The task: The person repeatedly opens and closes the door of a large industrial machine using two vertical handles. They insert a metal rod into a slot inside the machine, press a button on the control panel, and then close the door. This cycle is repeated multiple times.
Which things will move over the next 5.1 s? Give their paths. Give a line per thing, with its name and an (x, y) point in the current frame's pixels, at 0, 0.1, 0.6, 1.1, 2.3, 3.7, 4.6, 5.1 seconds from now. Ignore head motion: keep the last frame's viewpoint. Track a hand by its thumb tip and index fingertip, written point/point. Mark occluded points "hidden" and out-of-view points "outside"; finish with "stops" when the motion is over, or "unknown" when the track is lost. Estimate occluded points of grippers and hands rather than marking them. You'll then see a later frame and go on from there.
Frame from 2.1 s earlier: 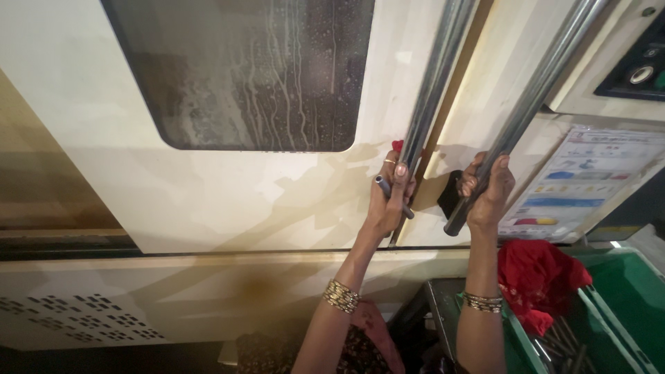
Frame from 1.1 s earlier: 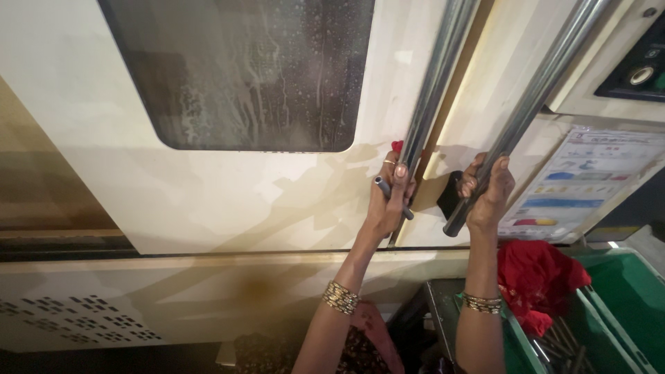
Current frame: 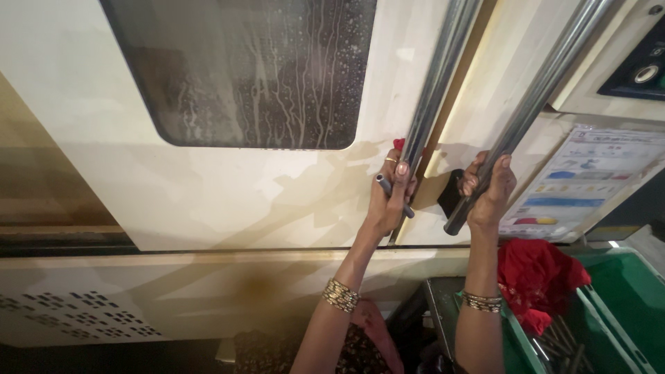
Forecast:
white sliding machine door with window: (249, 153) (250, 153) (250, 155) (239, 155) (226, 150) (178, 147) (82, 152) (61, 150)
short grey metal tube: (395, 196) (395, 196) (395, 197) (386, 198) (374, 193) (316, 191) (221, 195) (201, 198)
left hand: (406, 164)/(417, 155) (405, 164)/(417, 156) (407, 164)/(417, 159) (397, 162)/(407, 151) (380, 159)/(394, 158) (313, 159)/(337, 144) (202, 159)/(238, 145) (181, 165)/(217, 150)
right hand: (511, 159)/(478, 164) (511, 159)/(478, 164) (512, 158)/(481, 162) (516, 158)/(483, 164) (520, 158)/(487, 163) (514, 155)/(484, 161) (510, 162)/(482, 162) (350, 160)/(356, 145)

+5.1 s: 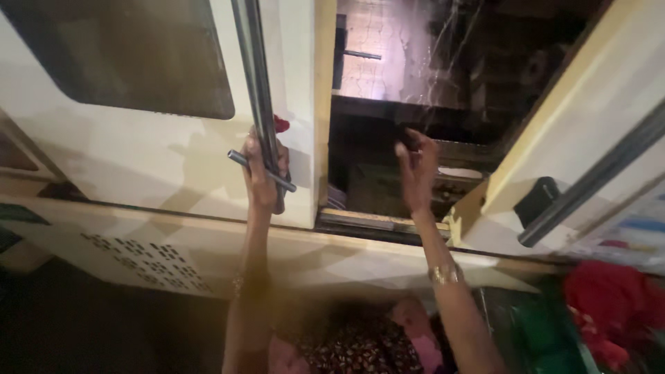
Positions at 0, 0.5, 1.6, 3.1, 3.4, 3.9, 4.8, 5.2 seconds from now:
white sliding machine door with window: (156, 115) (136, 85) (142, 74) (142, 75) (145, 73) (211, 109) (188, 113) (176, 115)
short grey metal tube: (262, 170) (255, 178) (255, 178) (253, 178) (255, 177) (246, 175) hidden hidden
short shiny metal rod: (363, 54) (363, 54) (362, 53) (363, 58) (384, 74) (382, 144) outside outside
left hand: (248, 138)/(279, 127) (244, 144)/(271, 132) (242, 144)/(270, 132) (239, 145)/(265, 130) (240, 144)/(268, 132) (235, 154)/(258, 137) unknown
right hand: (404, 149)/(412, 135) (368, 69)/(362, 77) (367, 56)/(366, 61) (367, 58)/(365, 61) (392, 73)/(386, 73) (380, 156)/(381, 154) outside (439, 328)/(447, 298)

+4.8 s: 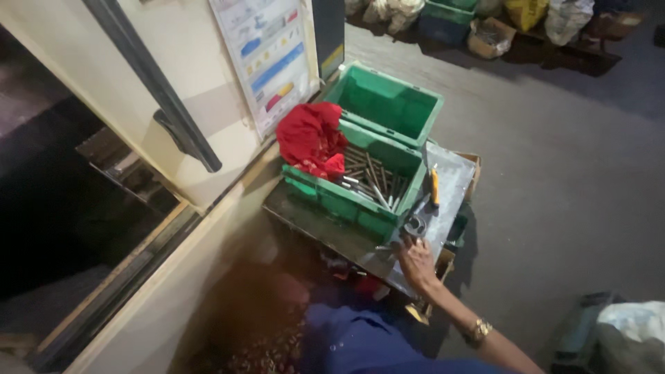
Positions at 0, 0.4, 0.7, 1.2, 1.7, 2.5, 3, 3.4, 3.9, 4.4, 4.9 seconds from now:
short grey metal tube: hidden hidden (77, 328) (10, 287) outside outside outside outside outside outside outside
short shiny metal rod: (393, 247) (374, 252) stops
right hand: (402, 257)/(400, 256) (218, 315)/(197, 292) (103, 339)/(64, 313) (50, 253)/(36, 249) outside outside outside outside outside outside (106, 129)/(97, 116)

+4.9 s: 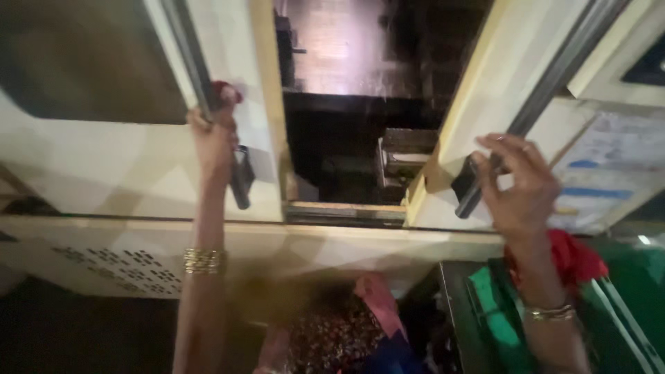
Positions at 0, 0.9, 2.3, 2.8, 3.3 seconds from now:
white sliding machine door with window: (120, 126) (130, 113) (265, 99) (331, 105) (360, 114)
left hand: (229, 93)/(234, 104) (278, 100)/(275, 108) (340, 120)/(338, 127) (419, 130)/(415, 126) (441, 142)/(418, 116)
right hand: (473, 151)/(478, 141) (311, 93)/(308, 91) (629, 97)/outside (623, 134)/outside (523, 243)/(547, 230)

